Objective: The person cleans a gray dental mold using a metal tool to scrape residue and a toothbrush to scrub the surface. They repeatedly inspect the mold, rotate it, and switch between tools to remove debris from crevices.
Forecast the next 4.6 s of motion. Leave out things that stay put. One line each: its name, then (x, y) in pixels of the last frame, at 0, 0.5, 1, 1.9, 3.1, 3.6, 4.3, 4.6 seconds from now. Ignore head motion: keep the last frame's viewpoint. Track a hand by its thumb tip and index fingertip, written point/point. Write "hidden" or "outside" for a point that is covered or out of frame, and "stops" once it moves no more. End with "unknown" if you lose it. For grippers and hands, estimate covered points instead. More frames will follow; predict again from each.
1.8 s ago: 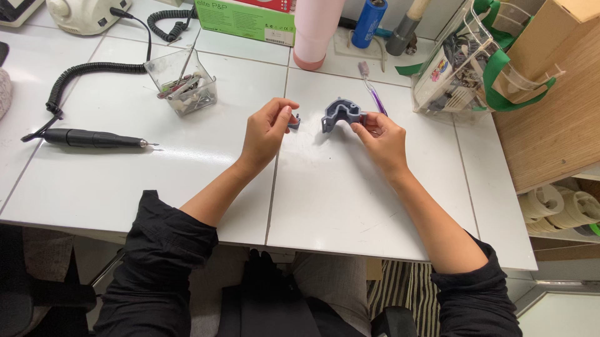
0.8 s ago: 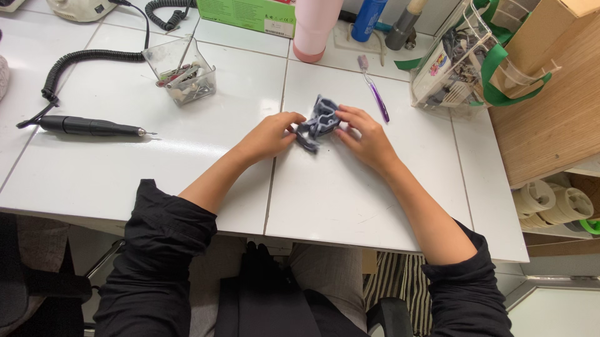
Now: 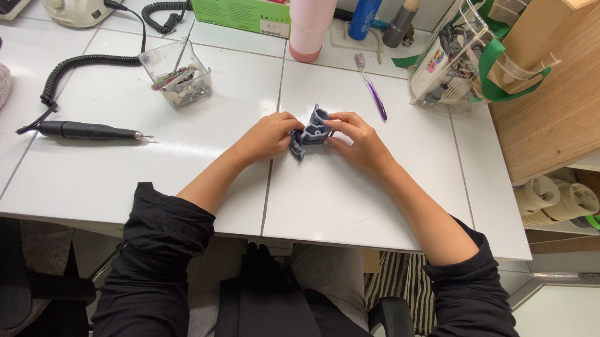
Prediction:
gray dental arch mold with posts: (296, 146) (296, 147) (278, 114) stops
gray hollow-backed dental mold: (318, 125) (322, 140) (330, 137) (333, 137) (330, 127) (332, 129) (332, 128) (336, 131)
gray toothed dental mold with posts: (315, 137) (321, 148) (328, 145) (332, 149) (317, 125) (318, 129) (319, 128) (323, 130)
left hand: (286, 134)/(303, 128) (300, 165)/(313, 131) (322, 150)/(332, 122) (323, 148)/(332, 125) (322, 147)/(316, 103) (319, 149)/(323, 114) (317, 146)/(318, 108) (314, 144)/(322, 115)
right hand: (329, 142)/(325, 123) (329, 156)/(323, 128) (330, 141)/(329, 125) (326, 155)/(344, 129) (326, 158)/(343, 135) (327, 154)/(341, 128) (328, 162)/(343, 123) (334, 150)/(352, 109)

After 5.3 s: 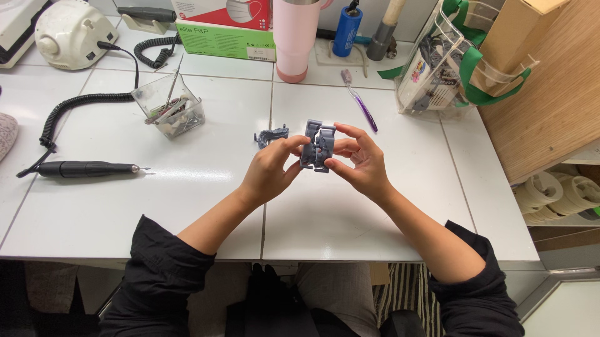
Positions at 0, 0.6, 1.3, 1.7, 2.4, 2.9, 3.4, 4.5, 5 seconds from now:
gray toothed dental mold with posts: (310, 147) (314, 146) (309, 141) (315, 145) (311, 156) (312, 163) (315, 160) (330, 170) (323, 171)
left hand: (303, 162)/(306, 139) (306, 162)/(310, 144) (312, 165)/(313, 136) (316, 173)/(324, 146) (308, 162)/(310, 139) (312, 166)/(317, 144) (313, 167)/(319, 142) (321, 173)/(321, 145) (320, 181)/(315, 147)
right hand: (327, 163)/(334, 125) (331, 162)/(338, 126) (328, 152)/(327, 121) (314, 161)/(325, 125) (319, 159)/(325, 142) (324, 152)/(327, 147) (330, 148)/(330, 144) (330, 171)/(333, 144) (327, 179)/(336, 144)

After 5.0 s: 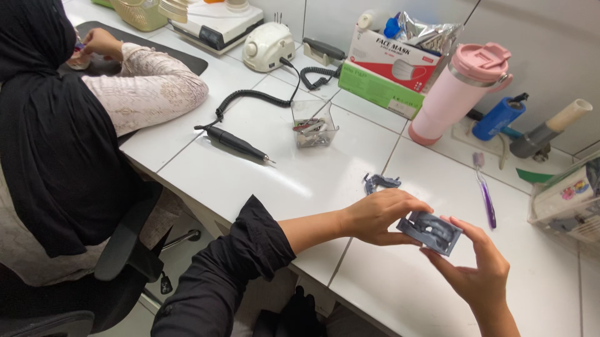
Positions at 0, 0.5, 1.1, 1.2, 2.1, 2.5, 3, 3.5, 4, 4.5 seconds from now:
gray hollow-backed dental mold: (432, 227) (432, 221) (432, 222) (435, 221) (395, 138) (400, 139) (414, 182) (438, 229) (413, 199) (410, 197)
gray toothed dental mold with posts: (426, 237) (426, 231) (426, 232) (428, 232) (393, 152) (406, 151) (419, 193) (433, 241) (410, 210) (407, 207)
left hand: (417, 244)/(429, 211) (418, 238)/(435, 208) (418, 238)/(436, 209) (416, 236)/(434, 206) (389, 158)/(381, 140) (394, 162)/(378, 139) (399, 191)/(400, 176) (414, 237)/(431, 211) (406, 218)/(410, 192) (406, 214)/(406, 190)
right hand: (425, 246)/(454, 218) (425, 240)/(456, 211) (424, 240)/(448, 214) (425, 240)/(454, 213) (468, 229)/(505, 211) (487, 227)/(481, 251) (583, 253)/(539, 263) (424, 247)/(443, 218) (428, 233)/(438, 209) (428, 243)/(419, 235)

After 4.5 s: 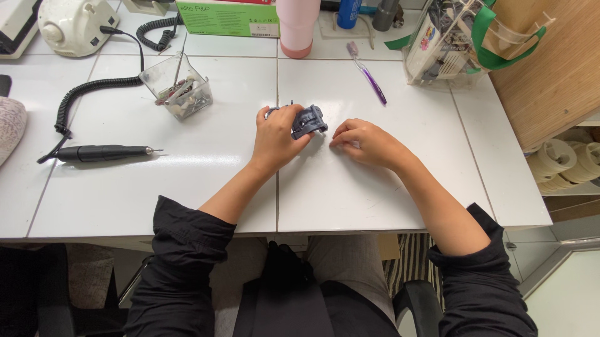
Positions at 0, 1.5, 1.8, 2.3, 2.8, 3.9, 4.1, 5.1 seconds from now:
gray hollow-backed dental mold: (308, 116) (327, 126) (332, 129) (326, 126) (323, 119) (325, 135) (320, 142) (354, 121)
gray toothed dental mold with posts: (310, 127) (327, 138) (332, 141) (325, 138) (322, 132) (324, 150) (317, 153) (277, 102)
left hand: (312, 134)/(301, 111) (314, 141)/(321, 111) (321, 140)/(328, 116) (315, 138)/(322, 112) (320, 140)/(320, 117) (332, 166)/(329, 120) (325, 165)/(328, 127) (289, 102)/(283, 93)
right hand: (342, 149)/(332, 146) (333, 142)/(334, 118) (335, 143)/(334, 117) (335, 141)/(336, 115) (332, 146)/(337, 110) (341, 133)/(344, 130) (331, 143)/(332, 138) (347, 124)/(347, 111)

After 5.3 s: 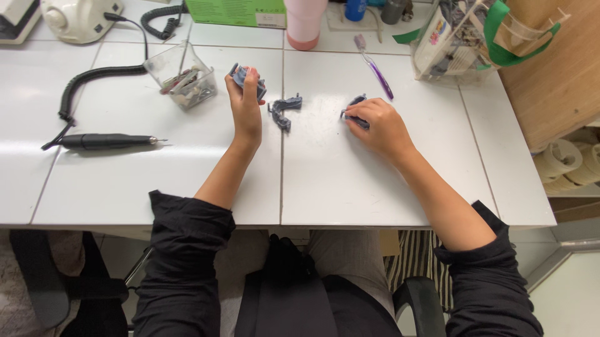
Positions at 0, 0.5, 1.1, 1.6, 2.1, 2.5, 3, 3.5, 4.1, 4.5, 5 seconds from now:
gray toothed dental mold with posts: (248, 82) (274, 83) hidden hidden (292, 97) (300, 113) (299, 119) (299, 119) (299, 118) (299, 111) (291, 109)
silver metal scalpel: hidden hidden hidden (175, 47) (378, 76) (351, 132) (340, 144) (334, 145) (341, 144) (367, 133) (365, 123)
left hand: (251, 73)/(250, 73) (287, 88)/(266, 71) (287, 91)/(273, 80) (306, 93)/(277, 69) (311, 105)/(289, 87) (323, 127)/(296, 96) (321, 136)/(295, 103) (322, 137)/(296, 103) (323, 137)/(297, 99) (320, 128)/(293, 94) (235, 122)/(241, 96)
right hand: (350, 121)/(348, 114) (257, 57)/(266, 58) (193, 90)/(186, 83) (186, 47)/(180, 36) (392, 71)/(380, 73) (325, 126)/(326, 118) (310, 132)/(314, 129) (307, 132)/(310, 129) (311, 130)/(313, 127) (339, 116)/(340, 116) (342, 110)/(343, 107)

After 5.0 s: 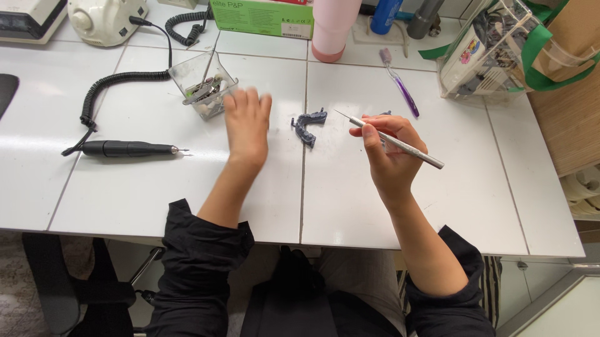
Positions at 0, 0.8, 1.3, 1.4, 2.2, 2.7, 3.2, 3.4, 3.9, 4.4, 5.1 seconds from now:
gray toothed dental mold with posts: (313, 121) (299, 117) (303, 128) (304, 128) (311, 142) (313, 141) (313, 144) stops
silver metal scalpel: (392, 140) (387, 143) (392, 146) (395, 146) (398, 148) (398, 149) (399, 150) (399, 153) stops
left hand: (251, 130)/(259, 104) (327, 122)/(287, 105) (331, 137)/(294, 113) (332, 139)/(294, 114) (340, 141)/(300, 131) (339, 134)/(302, 133) (340, 138)/(303, 136) (339, 135)/(302, 135) stops
right hand: (368, 126)/(369, 122) (363, 136)/(364, 132) (371, 137)/(368, 133) (374, 136)/(371, 130) (365, 139)/(366, 137) (359, 136)/(359, 134) (360, 135)/(359, 133) (358, 138)/(359, 135) (359, 139)/(358, 136) (356, 139)/(355, 136) (354, 142)/(352, 140)

